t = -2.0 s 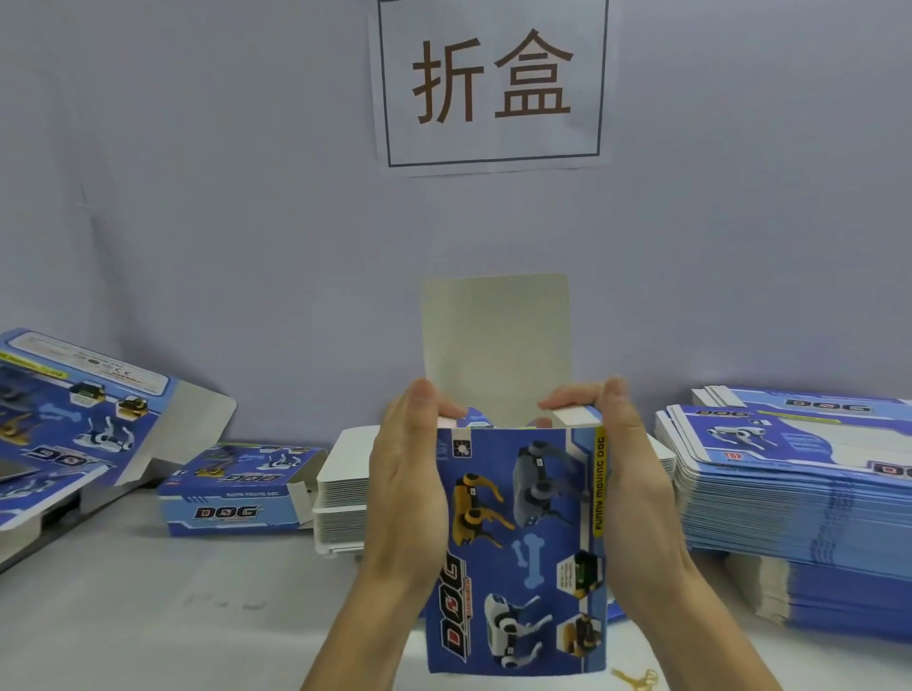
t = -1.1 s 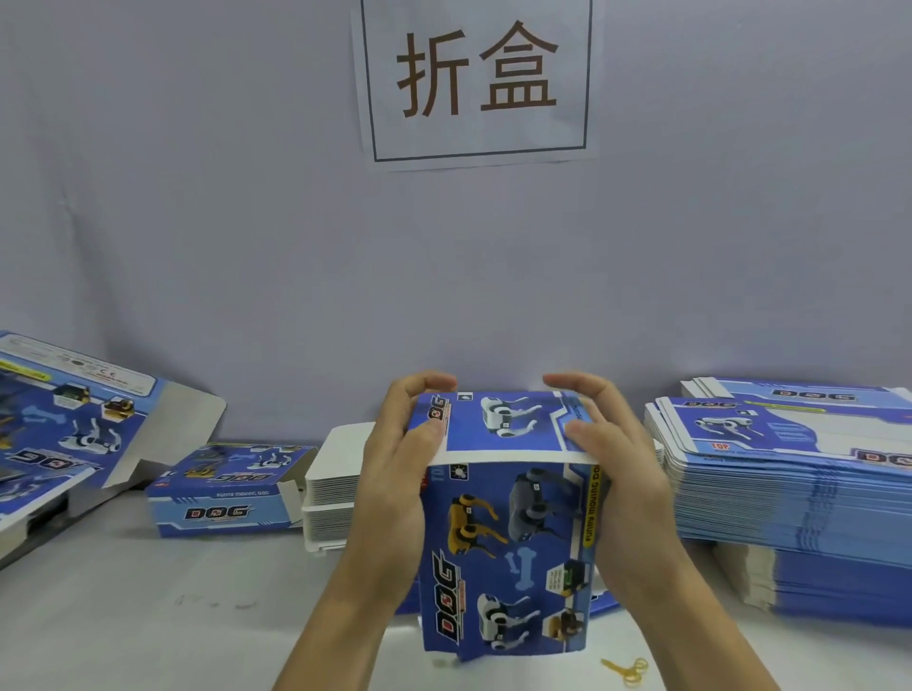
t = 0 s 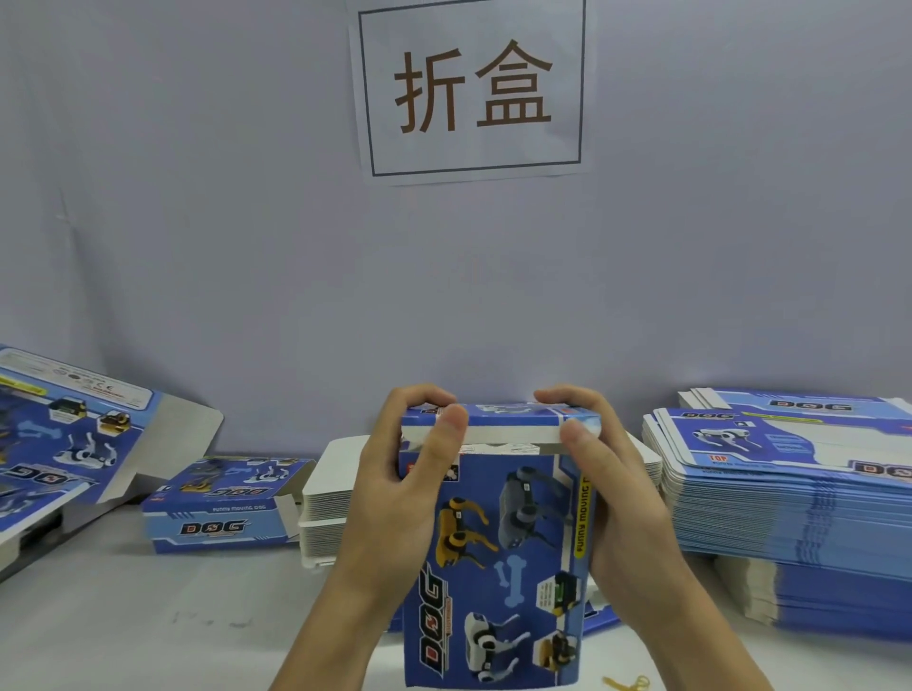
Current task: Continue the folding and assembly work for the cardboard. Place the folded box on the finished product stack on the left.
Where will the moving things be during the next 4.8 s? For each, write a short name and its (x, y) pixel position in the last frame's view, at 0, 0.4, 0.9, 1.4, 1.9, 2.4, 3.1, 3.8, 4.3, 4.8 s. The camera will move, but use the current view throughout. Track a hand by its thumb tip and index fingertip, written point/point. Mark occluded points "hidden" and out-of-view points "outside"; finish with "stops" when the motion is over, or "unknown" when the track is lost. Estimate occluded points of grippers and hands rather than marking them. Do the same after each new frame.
blue robot dog cardboard box: (496, 550) (500, 548) (495, 543) (501, 565) (525, 590) (189, 302) hidden hidden hidden hidden
blue robot dog cardboard box: hidden hidden hidden hidden hidden (471, 444) (478, 453) (447, 294) (519, 374) (439, 394)
left hand: (452, 420)/(455, 407) (468, 438)/(470, 415) (481, 478)/(483, 447) (454, 451)/(454, 397) (320, 369)/(387, 396) (182, 392)/(255, 372) (431, 491)/(422, 481) (358, 396)/(364, 403) (388, 403)/(449, 387) (506, 430)/(436, 356)
right hand: (563, 420)/(538, 399) (562, 456)/(542, 437) (604, 467)/(562, 467) (514, 519)/(536, 368) (508, 505)/(538, 360) (701, 401)/(678, 377) (530, 489)/(516, 490) (524, 450)/(506, 447) (624, 391)/(638, 358) (494, 450)/(468, 441)

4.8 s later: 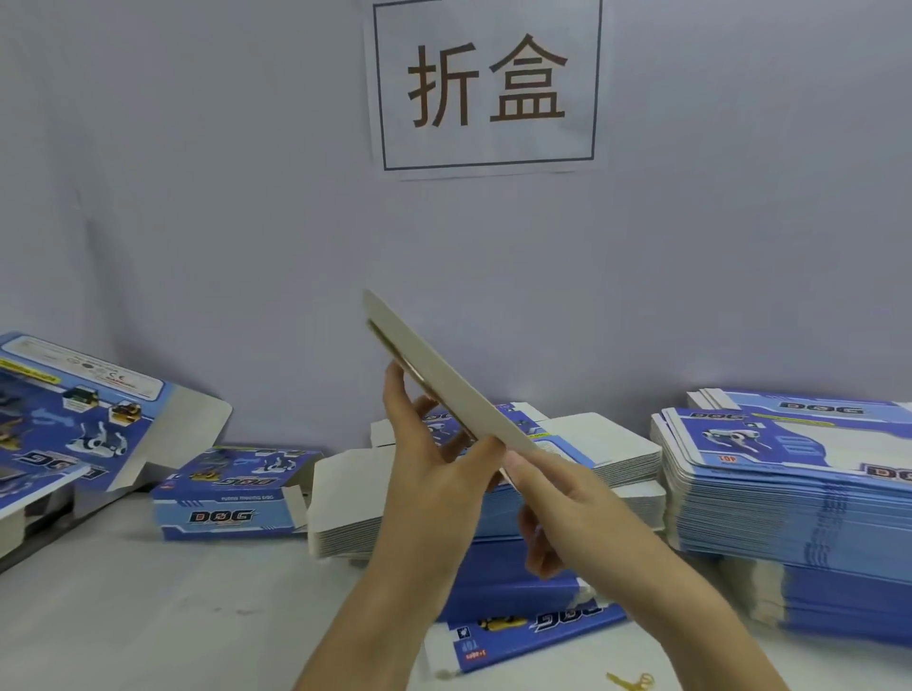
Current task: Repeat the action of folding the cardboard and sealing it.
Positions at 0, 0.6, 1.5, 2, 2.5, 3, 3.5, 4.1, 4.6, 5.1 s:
blue robot dog cardboard box: (449, 388) (489, 384) (477, 421) (534, 396) (551, 433) (496, 438) (496, 509) (507, 527) (515, 551) (507, 517)
left hand: (516, 425)/(447, 350) (525, 449)/(490, 363) (380, 463)/(454, 366) (485, 508)/(611, 397) (527, 420)/(500, 348) (449, 378)/(440, 349) (456, 347)/(415, 332) (451, 381)/(452, 365) (431, 399)/(431, 327) (462, 395)/(465, 371)
right hand: (504, 445)/(478, 435) (502, 469)/(490, 483) (539, 454)/(547, 402) (642, 381)/(529, 415) (638, 429)/(612, 394) (573, 416)/(525, 389) (529, 437)/(580, 341) (517, 448)/(544, 377) (592, 415)/(581, 332) (571, 420)/(547, 383)

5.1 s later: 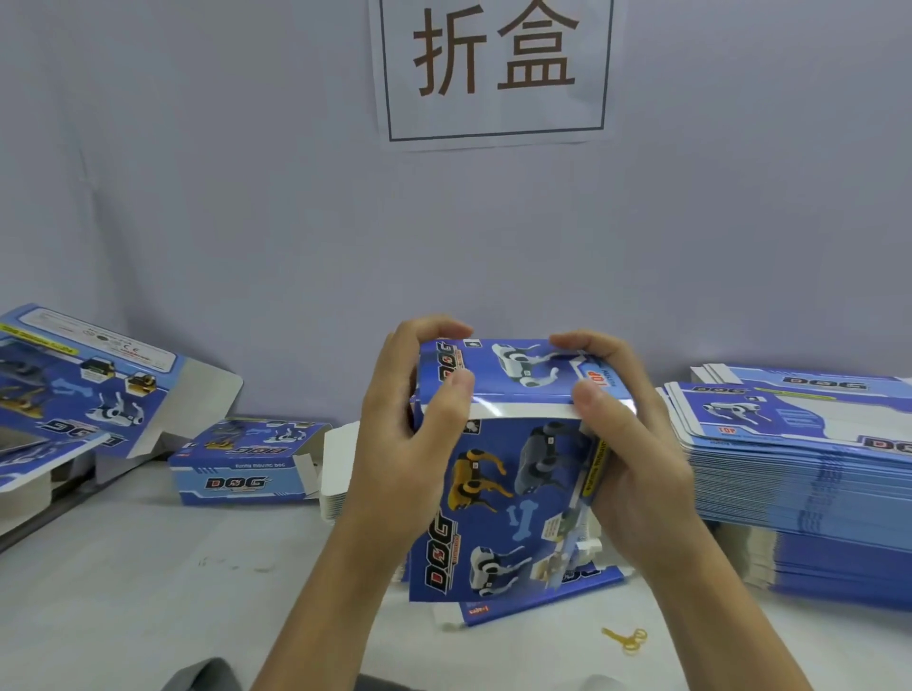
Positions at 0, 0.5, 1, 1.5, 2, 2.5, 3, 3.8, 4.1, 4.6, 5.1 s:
blue robot dog cardboard box: (510, 477) (521, 490) (517, 490) (520, 481) (516, 493) (487, 499) (490, 503) (498, 433) (398, 330) (597, 411) (521, 505)
left hand: (468, 360)/(472, 338) (477, 343)/(492, 346) (441, 363)/(468, 341) (491, 355)/(497, 348) (465, 356)/(468, 373) (510, 352)/(514, 331) (527, 376)/(534, 341) (454, 392)/(445, 326) (321, 355)/(333, 359) (475, 337)/(446, 333) (494, 370)/(482, 364)
right hand: (573, 387)/(551, 352) (603, 343)/(583, 351) (578, 360)/(568, 349) (619, 353)/(580, 353) (595, 350)/(563, 360) (504, 398)/(509, 329) (494, 405)/(533, 306) (530, 353)/(590, 274) (554, 351)/(606, 330) (636, 344)/(695, 292) (549, 377)/(540, 354)

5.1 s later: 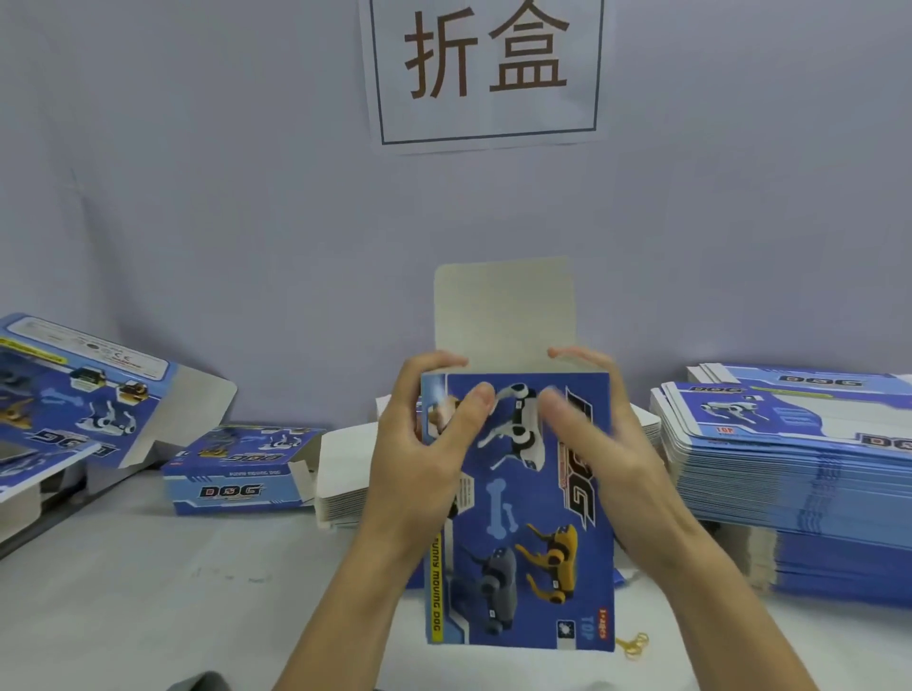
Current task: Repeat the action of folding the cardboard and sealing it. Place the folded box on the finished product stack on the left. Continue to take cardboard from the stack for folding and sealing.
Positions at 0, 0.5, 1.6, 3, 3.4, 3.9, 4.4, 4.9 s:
blue robot dog cardboard box: (519, 510) (523, 539) (554, 537) (152, 358) stops
blue robot dog cardboard box: (478, 427) (478, 427) (478, 427) (526, 312) (597, 328) (519, 304) (535, 311) (452, 321)
left hand: (489, 374)/(477, 368) (439, 375)/(454, 341) (526, 527)/(519, 434) (439, 395)/(447, 395) (485, 399)/(419, 348) (482, 405)/(498, 405) (466, 405)/(477, 297) (424, 332)/(398, 329)
right hand: (545, 379)/(536, 356) (592, 384)/(571, 360) (705, 343)/(634, 345) (548, 383)/(528, 395) (606, 372)/(606, 371) (484, 431)/(615, 309) (582, 419)/(583, 341) (526, 447)/(517, 350)

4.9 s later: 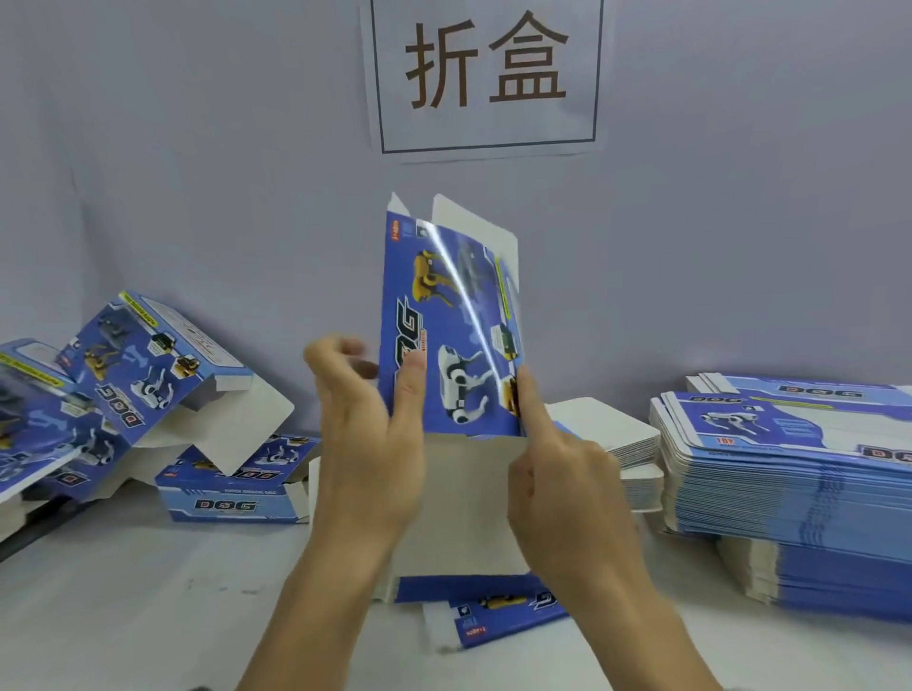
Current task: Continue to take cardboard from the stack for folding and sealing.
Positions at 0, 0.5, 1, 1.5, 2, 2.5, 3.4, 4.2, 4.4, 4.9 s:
blue robot dog cardboard box: (450, 331) (346, 400) (514, 449) (480, 488) (518, 512) (522, 520) (515, 507) (520, 520) (516, 522) (512, 499)
left hand: (423, 341)/(396, 339) (331, 370)/(349, 381) (484, 451)/(451, 331) (452, 356)/(427, 334) (438, 353)/(476, 390) (428, 360)/(462, 377) (462, 361)/(478, 347) (432, 382)/(468, 382) (430, 370)/(460, 377) (500, 395)/(497, 387)
right hand: (525, 458)/(516, 360) (461, 498)/(418, 413) (579, 387)/(505, 377) (519, 424)/(557, 321) (611, 359)/(565, 378) (613, 359)/(572, 369) (611, 352)/(574, 362) (562, 376)/(563, 382) (558, 372)/(560, 383) (584, 397)/(557, 396)

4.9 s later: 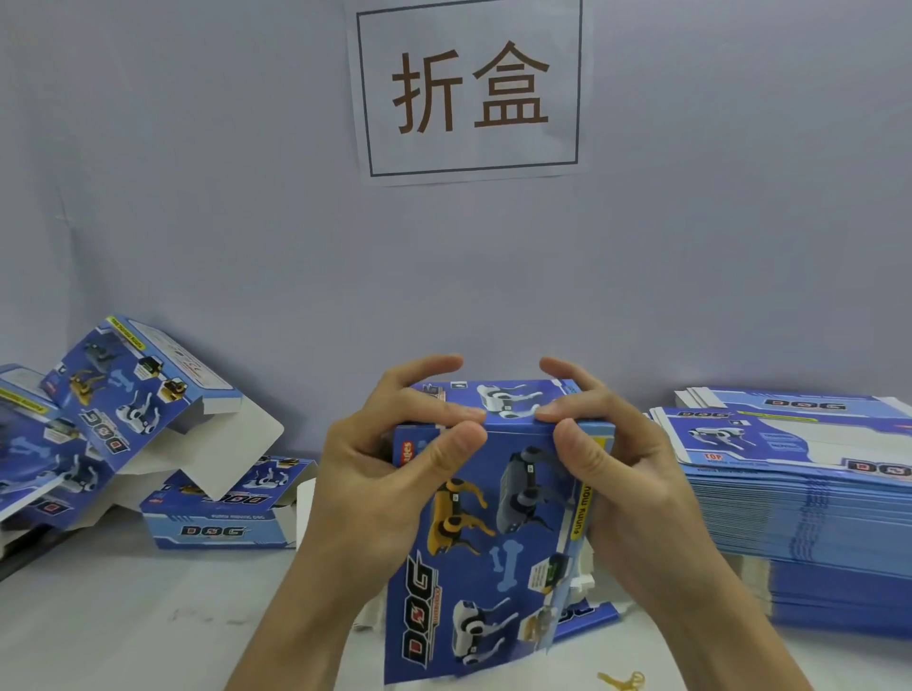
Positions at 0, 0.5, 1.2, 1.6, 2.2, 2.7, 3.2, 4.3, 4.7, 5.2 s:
blue robot dog cardboard box: (492, 530) (464, 524) (376, 395) (565, 447) (519, 547) (505, 561) (507, 541) outside hidden hidden
blue robot dog cardboard box: hidden hidden (468, 485) (468, 485) (468, 485) (468, 485) (468, 485) (468, 485) (458, 455) (560, 380)
left hand: (480, 424)/(480, 413) (437, 401)/(435, 390) (245, 395)/(237, 426) (403, 368)/(365, 332) (451, 385)/(467, 419) (409, 402)/(437, 383) (451, 389)/(466, 382) (337, 416)/(303, 387) (458, 487)/(442, 498) (504, 432)/(484, 382)
right hand: (564, 424)/(540, 420) (538, 402)/(529, 345) (483, 422)/(463, 466) (630, 363)/(625, 354) (608, 363)/(528, 368) (588, 412)/(559, 415) (573, 405)/(537, 389) (609, 407)/(573, 393) (527, 490)/(521, 494) (581, 420)/(572, 408)

